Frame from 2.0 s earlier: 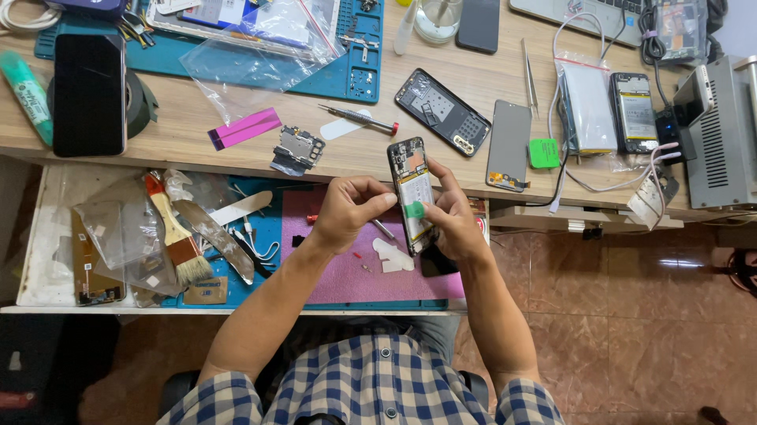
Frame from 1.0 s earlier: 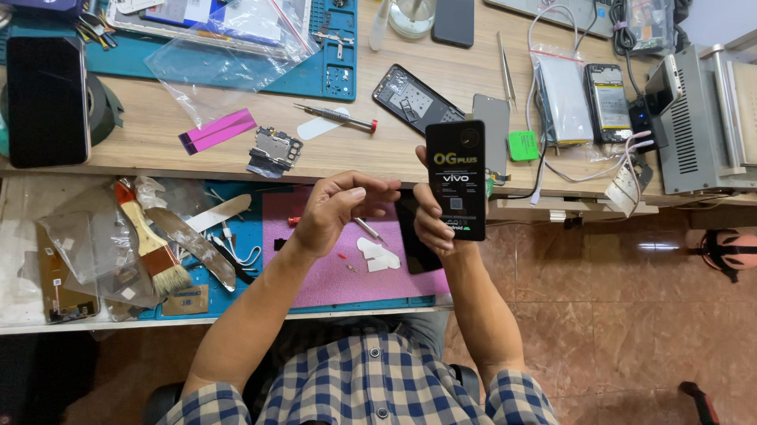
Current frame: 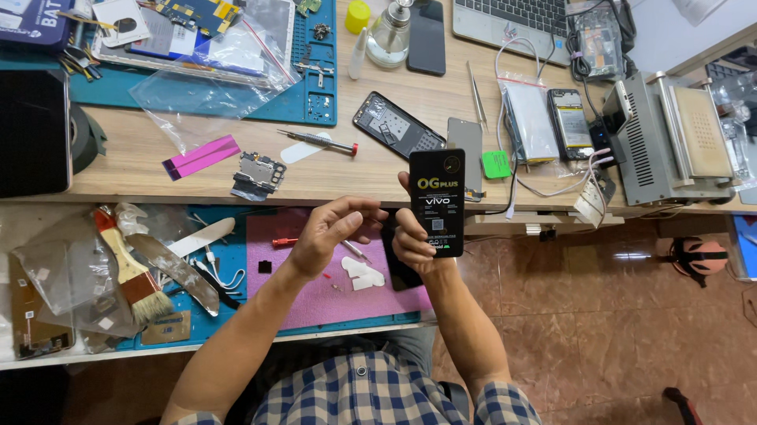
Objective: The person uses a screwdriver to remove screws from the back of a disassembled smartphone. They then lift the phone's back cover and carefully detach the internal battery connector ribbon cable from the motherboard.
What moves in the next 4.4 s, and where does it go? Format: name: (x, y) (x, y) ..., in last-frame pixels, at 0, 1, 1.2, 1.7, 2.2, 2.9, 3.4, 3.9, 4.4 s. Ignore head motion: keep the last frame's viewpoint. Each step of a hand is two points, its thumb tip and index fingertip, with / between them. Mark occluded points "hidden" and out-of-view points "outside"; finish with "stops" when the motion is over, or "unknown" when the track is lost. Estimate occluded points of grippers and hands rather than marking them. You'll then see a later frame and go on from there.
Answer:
opened smartphone with exposed battery: (438, 203) (363, 201) (367, 206) (381, 223) (379, 211) (386, 243) (392, 253) stops
black and silver motherboard cover plate: (259, 174) (259, 174) (259, 174) (259, 174) (253, 170) (458, 194) (421, 226) (405, 222) (437, 225)
left hand: (359, 214)/(377, 203) (363, 210)/(364, 198) (366, 215)/(368, 202) (380, 230)/(382, 217) (361, 221)/(361, 200) (382, 231)/(382, 216) (387, 243)/(387, 220) stops
right hand: (449, 190)/(400, 174) (419, 193)/(405, 176) (405, 198)/(392, 184) (406, 184)/(402, 170) (265, 198)/(259, 192) (461, 207)/(466, 204) (432, 231)/(431, 227) (423, 232)/(417, 230) (438, 231)/(463, 203)

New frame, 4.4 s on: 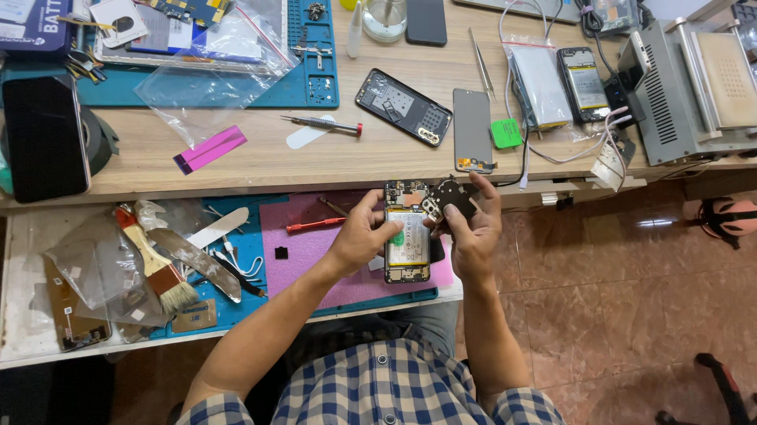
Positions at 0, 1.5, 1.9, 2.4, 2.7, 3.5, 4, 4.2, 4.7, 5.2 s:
black and silver motherboard cover plate: (448, 201) (410, 197) (413, 195) (470, 174) (444, 202) (413, 201) (415, 203) stops
left hand: (401, 226)/(400, 201) (397, 220)/(404, 201) (393, 202)/(406, 198) (393, 220)/(408, 195) (396, 212)/(410, 206) (388, 208)/(406, 191) (392, 211)/(410, 192) (392, 208)/(410, 189) (392, 208)/(409, 188) (393, 209)/(408, 197)
right hand: (450, 207)/(474, 176) (422, 211)/(413, 204) (430, 210)/(415, 201) (480, 181)/(483, 204) (458, 206)/(459, 216) (419, 220)/(418, 212) (421, 226)/(417, 219) (424, 221)/(418, 215) (426, 221)/(419, 213) (441, 205)/(436, 196)

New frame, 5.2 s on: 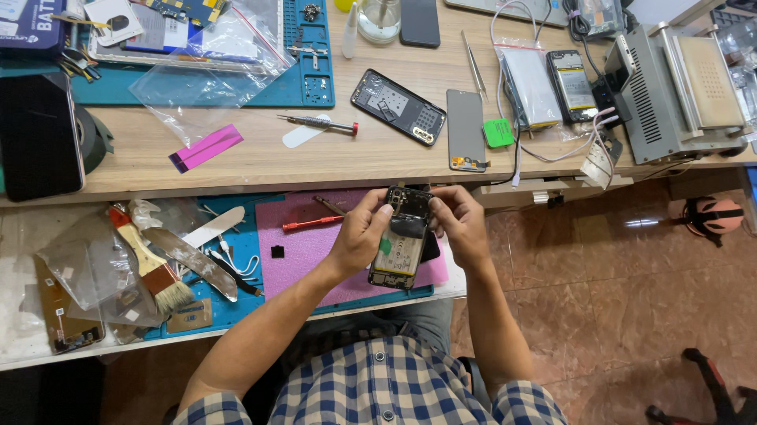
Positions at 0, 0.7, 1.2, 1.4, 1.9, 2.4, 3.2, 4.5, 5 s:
opened smartphone with exposed battery: (400, 238) (399, 248) (397, 247) (385, 227) (368, 209) (368, 215) (377, 222) (386, 237) (397, 253)
black and silver motherboard cover plate: (409, 205) (412, 216) (407, 214) (389, 189) (365, 173) (370, 180) (381, 189) (384, 212) (382, 227)
left hand: (388, 206)/(403, 194) (393, 219)/(407, 211) (389, 218)/(403, 210) (371, 196)/(386, 188) (348, 182)/(358, 173) (351, 187)/(360, 180) (362, 196)/(373, 190) (357, 205)/(368, 208) (361, 224)/(367, 229)
right hand: (435, 202)/(430, 194) (423, 204)/(420, 211) (413, 202)/(411, 207) (410, 184)/(406, 199) (372, 175)/(371, 178) (374, 186)/(371, 182) (384, 183)/(382, 186) (383, 210)/(383, 212) (378, 226)/(380, 228)

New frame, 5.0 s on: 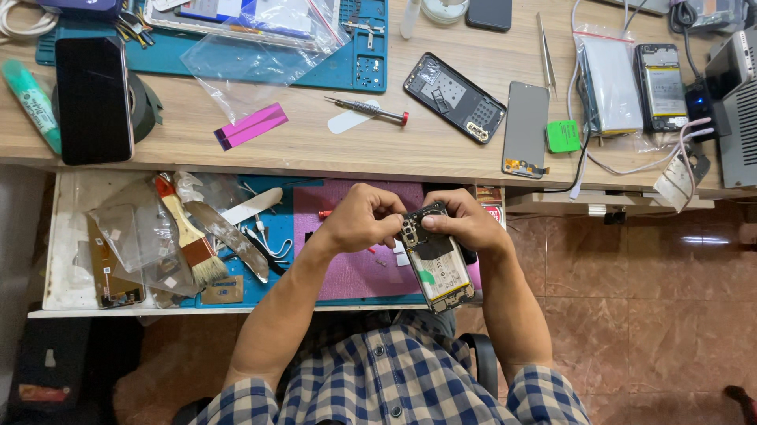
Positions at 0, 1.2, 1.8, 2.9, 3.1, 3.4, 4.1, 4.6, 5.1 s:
opened smartphone with exposed battery: (436, 257) (424, 195) (428, 186) (412, 173) (416, 174) (417, 173) (408, 165) (405, 166) (407, 158)
black and silver motherboard cover plate: (423, 227) (394, 174) (392, 181) (381, 172) (383, 174) (385, 173) (378, 165) (374, 169) (376, 161)
precision screwdriver with red cap: (369, 110) (369, 110) (369, 110) (369, 110) (369, 110) (369, 110) (390, 85) (437, 198) (442, 188)
left hand: (402, 221)/(408, 228) (371, 166)/(377, 178) (377, 176)/(384, 172) (365, 165)/(369, 173) (370, 164)/(372, 174) (370, 167)/(372, 175) (363, 161)/(362, 167) (362, 166)/(338, 146) (360, 154)/(320, 124)
right hand: (419, 225)/(421, 227) (499, 190)/(455, 156) (462, 180)/(479, 127) (427, 209)/(436, 168) (434, 202)/(440, 170) (441, 151)/(444, 138) (392, 92)/(383, 78) (440, 191)/(432, 178) (439, 181)/(440, 163)

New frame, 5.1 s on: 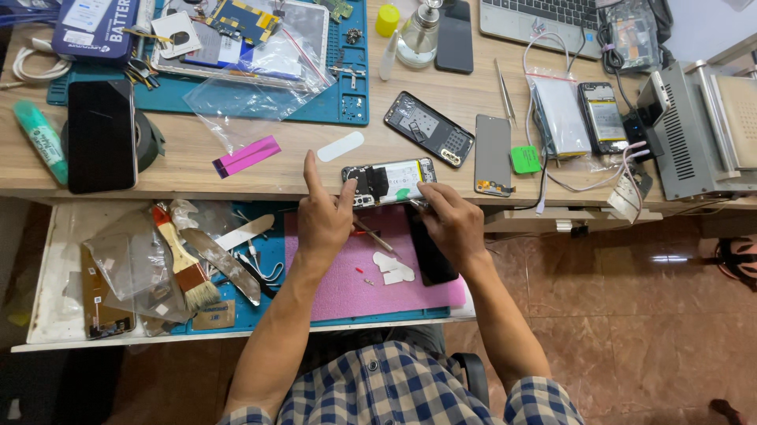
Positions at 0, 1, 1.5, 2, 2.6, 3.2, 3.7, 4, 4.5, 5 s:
precision screwdriver with red cap: (422, 209) (435, 127) (402, 162) (375, 197) (389, 204) (391, 206) (384, 208) (384, 207) (382, 203) (394, 194)
left hand: (347, 180)/(311, 155) (347, 185)/(333, 167) (335, 180)/(336, 170) (345, 183)/(346, 183) (362, 196)/(363, 192) (343, 186)/(349, 195) (341, 183)/(350, 189) (344, 185)/(353, 188) (345, 184)/(349, 189) (334, 184)/(350, 187)
right hand: (419, 203)/(419, 186) (425, 124)/(426, 117) (397, 167)/(394, 155) (375, 200)/(371, 192) (384, 206)/(378, 197) (385, 207)/(380, 201) (380, 212)/(379, 204) (381, 209)/(381, 203) (380, 208)/(381, 201) (397, 196)/(408, 184)

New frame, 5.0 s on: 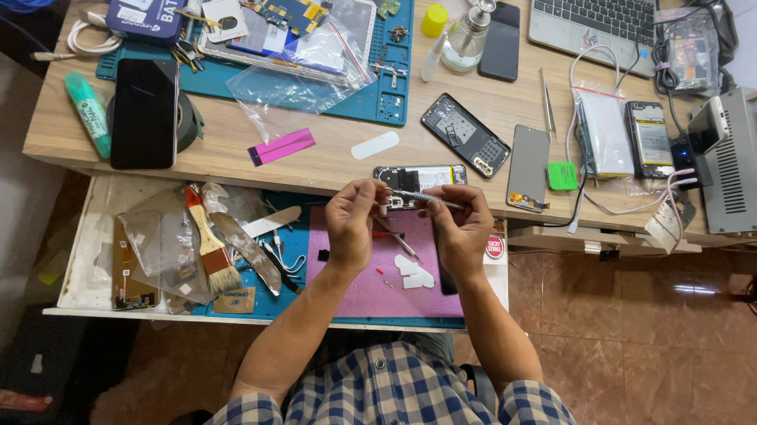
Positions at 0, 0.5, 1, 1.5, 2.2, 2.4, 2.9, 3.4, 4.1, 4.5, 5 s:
precision screwdriver with red cap: (428, 198) (463, 185) (459, 191) (424, 186) (415, 182) (405, 181) (405, 178) (437, 176) (481, 175) (491, 172) (485, 174)
left hand: (369, 183)/(384, 187) (381, 187)/(382, 175) (390, 209)/(387, 176) (393, 206)/(387, 185) (391, 206)/(387, 185) (391, 207)/(387, 185) (391, 207)/(386, 185) (395, 198)/(401, 186) (395, 201)/(402, 185) (396, 200)/(399, 187) (428, 189)/(401, 184)
right hand: (431, 200)/(443, 190) (473, 188)/(483, 179) (452, 192)/(467, 176) (418, 187)/(417, 164) (411, 185)/(405, 160) (402, 185)/(390, 166) (403, 183)/(388, 161) (438, 181)/(426, 153) (480, 175)/(490, 159) (493, 169)/(502, 166) (493, 174)/(499, 172)

